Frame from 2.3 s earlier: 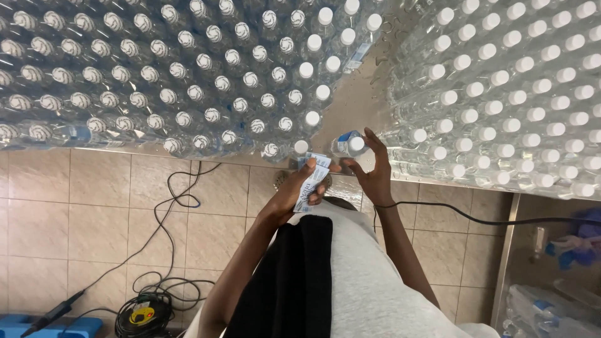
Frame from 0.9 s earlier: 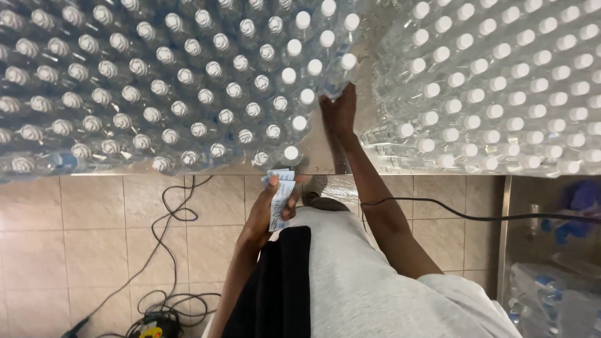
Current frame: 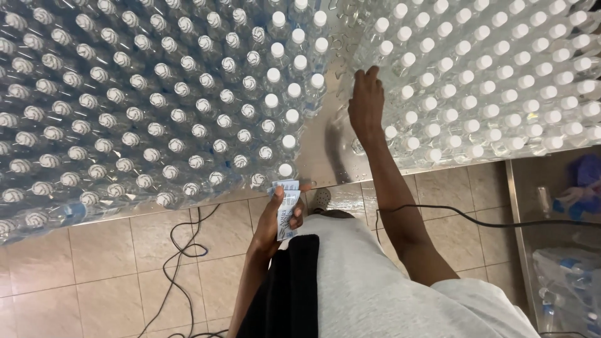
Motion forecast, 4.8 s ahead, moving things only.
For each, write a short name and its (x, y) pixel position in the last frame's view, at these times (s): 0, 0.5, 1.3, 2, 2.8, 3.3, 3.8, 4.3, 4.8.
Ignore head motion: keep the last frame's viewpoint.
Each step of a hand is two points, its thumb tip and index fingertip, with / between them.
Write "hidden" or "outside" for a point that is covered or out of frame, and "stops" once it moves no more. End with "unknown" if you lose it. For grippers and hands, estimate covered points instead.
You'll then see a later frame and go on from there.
stack of blue and white labels: (286, 207) (305, 202) (316, 202) (307, 196) (303, 201) (295, 203) (290, 205) (285, 208) (299, 214)
clear water bottle with white cap: (362, 83) (332, 151) (334, 150) (334, 150) (334, 150) (335, 149) (326, 133) (311, 114) (311, 114)
clear water bottle with white cap: hidden hidden hidden hidden hidden hidden hidden (376, 136) (353, 153)
blue and white label sleeve: hidden hidden (324, 185) (346, 147) (338, 146) (334, 150) (325, 135) (310, 123) (310, 123)
left hand: (275, 187)/(307, 186) (299, 178)/(330, 190) (313, 177)/(334, 201) (301, 173)/(328, 187) (297, 179)/(323, 188) (289, 181)/(316, 189) (280, 186)/(308, 188) (276, 185)/(305, 188) (294, 192)/(325, 200)
right hand: (354, 103)/(358, 81) (335, 164)/(332, 138) (330, 181)/(327, 173) (349, 143)/(354, 139) (336, 161)/(348, 134) (331, 163)/(341, 145) (320, 149)/(327, 131) (362, 144)/(369, 124) (356, 165)/(357, 142)

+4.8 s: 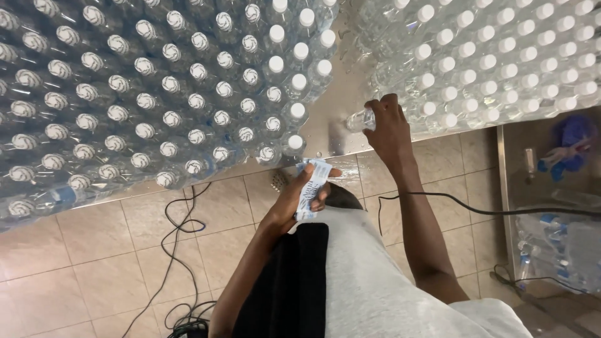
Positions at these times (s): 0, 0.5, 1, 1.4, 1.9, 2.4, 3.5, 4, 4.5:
stack of blue and white labels: (313, 188) (332, 199) (371, 201) (354, 205) (355, 203) (326, 208) (314, 201) (350, 182) (358, 184)
clear water bottle with white cap: (363, 120) (357, 139) (357, 139) (357, 139) (357, 139) (350, 137) (327, 112) stops
clear water bottle with white cap: hidden hidden hidden hidden hidden hidden hidden (393, 119) (368, 134)
blue and white label sleeve: hidden (346, 187) (392, 187) (382, 147) (378, 141) (351, 143) (318, 118) stops
left hand: (308, 164)/(337, 171) (333, 177)/(357, 191) (368, 181)/(385, 191) (341, 191)/(362, 179) (345, 187)/(364, 177) (311, 195)/(332, 182) (301, 183)/(328, 174) (337, 161)/(370, 156) (347, 163)/(376, 173)
right hand: (366, 134)/(368, 108) (343, 195)/(341, 166) (382, 182)/(382, 171) (369, 139)/(372, 134) (359, 154)/(371, 127) (336, 149)/(356, 117) (370, 129)/(375, 105) (390, 133)/(396, 110) (371, 151)/(367, 120)

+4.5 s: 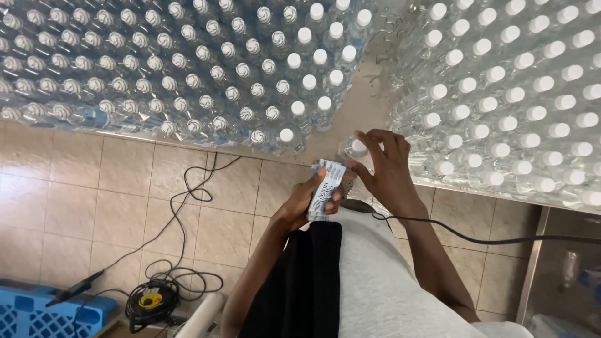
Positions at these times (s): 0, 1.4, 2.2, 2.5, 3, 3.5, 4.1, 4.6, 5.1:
stack of blue and white labels: (325, 189) (316, 182) (303, 192) (296, 197) (294, 199) (308, 185) (312, 177) (326, 184) (313, 178)
clear water bottle with white cap: (355, 147) (354, 147) (352, 147) (343, 142) (307, 133) stops
clear water bottle with white cap: hidden hidden hidden hidden hidden (420, 116) (348, 139) stops
blue and white label sleeve: hidden (350, 142) (341, 149) (335, 145) (303, 140) stops
blue and white label sleeve: hidden hidden hidden hidden hidden hidden hidden (328, 172) (349, 139)
left hand: (321, 164)/(347, 186) (310, 163)/(337, 170) (296, 174)/(323, 179) (287, 179)/(316, 180) (285, 179)/(313, 180) (300, 166)/(331, 170) (306, 159)/(326, 168) (328, 160)/(345, 177) (313, 152)/(331, 174)
right hand: (354, 166)/(356, 133) (354, 158)/(368, 135) (345, 161)/(360, 148) (335, 155)/(351, 142) (367, 143)/(383, 120) (411, 125)/(428, 103) (339, 154)/(348, 120) (342, 164)/(350, 156) (363, 138)/(365, 132)

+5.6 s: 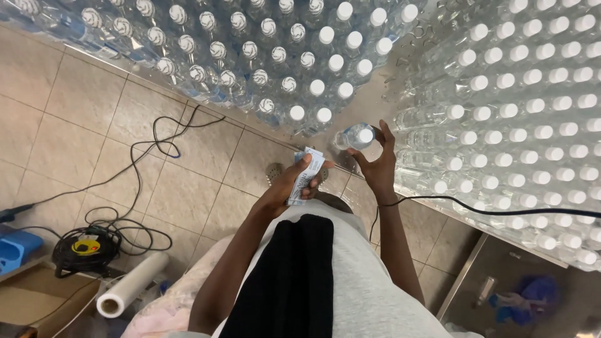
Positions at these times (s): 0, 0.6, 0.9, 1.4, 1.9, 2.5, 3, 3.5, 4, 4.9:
stack of blue and white labels: (305, 175) (286, 181) (283, 179) (283, 177) (292, 174) (315, 179) (305, 191) (287, 180) stops
clear water bottle with white cap: (354, 137) (354, 139) (352, 135) (345, 120) stops
clear water bottle with white cap: hidden hidden hidden hidden (425, 107) (356, 149) (368, 148) stops
blue and white label sleeve: (358, 136) (347, 140) (346, 135) (336, 127) (336, 127) (336, 127) hidden hidden hidden hidden
blue and white label sleeve: hidden hidden hidden hidden hidden hidden (286, 210) (275, 196) (371, 163) (380, 149)
left hand: (309, 153)/(328, 168) (284, 159)/(311, 167) (282, 157)/(308, 167) (281, 155)/(307, 163) (293, 152)/(318, 162) (321, 160)/(338, 180) (310, 173)/(340, 177) (285, 165)/(300, 176) (294, 168)/(313, 183) (293, 166)/(305, 184)
right hand: (349, 151)/(385, 122) (335, 150)/(355, 135) (328, 145)/(353, 131) (357, 142)/(382, 115) (404, 126)/(433, 95) (338, 176)/(355, 145) (327, 167)/(332, 157) (335, 146)/(337, 138) (394, 151)/(399, 144) (380, 153)/(402, 135)

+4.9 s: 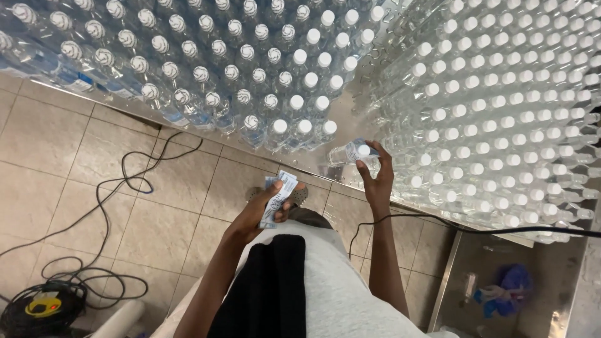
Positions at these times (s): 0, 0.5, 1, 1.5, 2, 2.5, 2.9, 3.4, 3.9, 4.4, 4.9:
stack of blue and white labels: (277, 197) (281, 198) (280, 198) (272, 205) (259, 208) (257, 200) (285, 174) (317, 143) (336, 137) (320, 138) (303, 133)
clear water bottle with white cap: (348, 153) (348, 153) (348, 153) (346, 156) (313, 160) (313, 153) stops
clear water bottle with white cap: hidden hidden hidden hidden hidden hidden (406, 72) (365, 108) (355, 114) stops
blue and white label sleeve: (362, 150) (357, 149) (351, 150) (338, 157) (304, 160) (308, 155) hidden hidden hidden hidden hidden
blue and white label sleeve: hidden hidden hidden hidden hidden hidden hidden hidden (346, 132) (354, 134) (366, 109)
left hand: (281, 179)/(293, 196) (282, 180)/(302, 191) (279, 181)/(301, 186) (270, 189)/(292, 192) (259, 191)/(281, 196) (261, 177)/(276, 203) (290, 157)/(316, 167) (316, 121)/(339, 139) (347, 117)/(355, 144) (333, 123)/(333, 146) (314, 111)/(323, 136)
right hand: (358, 162)/(375, 143) (344, 166)/(380, 141) (340, 165)/(380, 143) (324, 168)/(343, 155) (301, 170)/(330, 160) (335, 165)/(358, 148) (386, 79)/(425, 68) (354, 119)/(373, 103) (347, 137)/(354, 128) (350, 140)/(357, 120) (373, 109)/(380, 106)

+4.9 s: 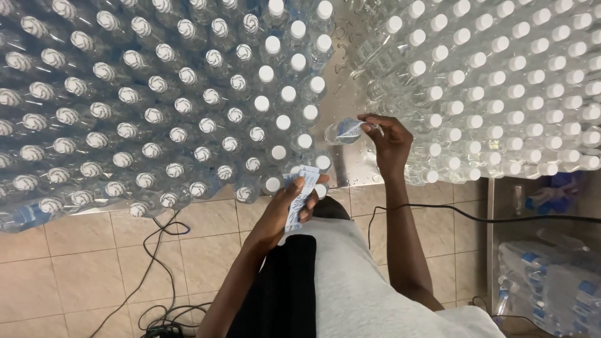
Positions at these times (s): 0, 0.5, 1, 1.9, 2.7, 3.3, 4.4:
stack of blue and white labels: (299, 201) (292, 200) (286, 201) (289, 203) (309, 189) (320, 194) (283, 197)
clear water bottle with white cap: (342, 132) (342, 132) (344, 133) (328, 135) stops
clear water bottle with white cap: hidden hidden hidden (385, 35) (349, 121) stops
blue and white label sleeve: (353, 129) (351, 128) (341, 135) hidden hidden hidden hidden
blue and white label sleeve: hidden hidden hidden hidden hidden (332, 175) (366, 110)
left hand: (300, 177)/(319, 190) (291, 178)/(317, 183) (281, 183)/(307, 188) (286, 182)/(314, 180) (304, 168)/(333, 169) (319, 173)/(338, 188) (274, 178)/(306, 175)
right hand: (360, 126)/(367, 121) (341, 140)/(371, 115) (326, 146)/(347, 129) (371, 41)/(412, 20) (350, 135)/(356, 105) (336, 172)/(337, 152) (382, 120)/(386, 106)

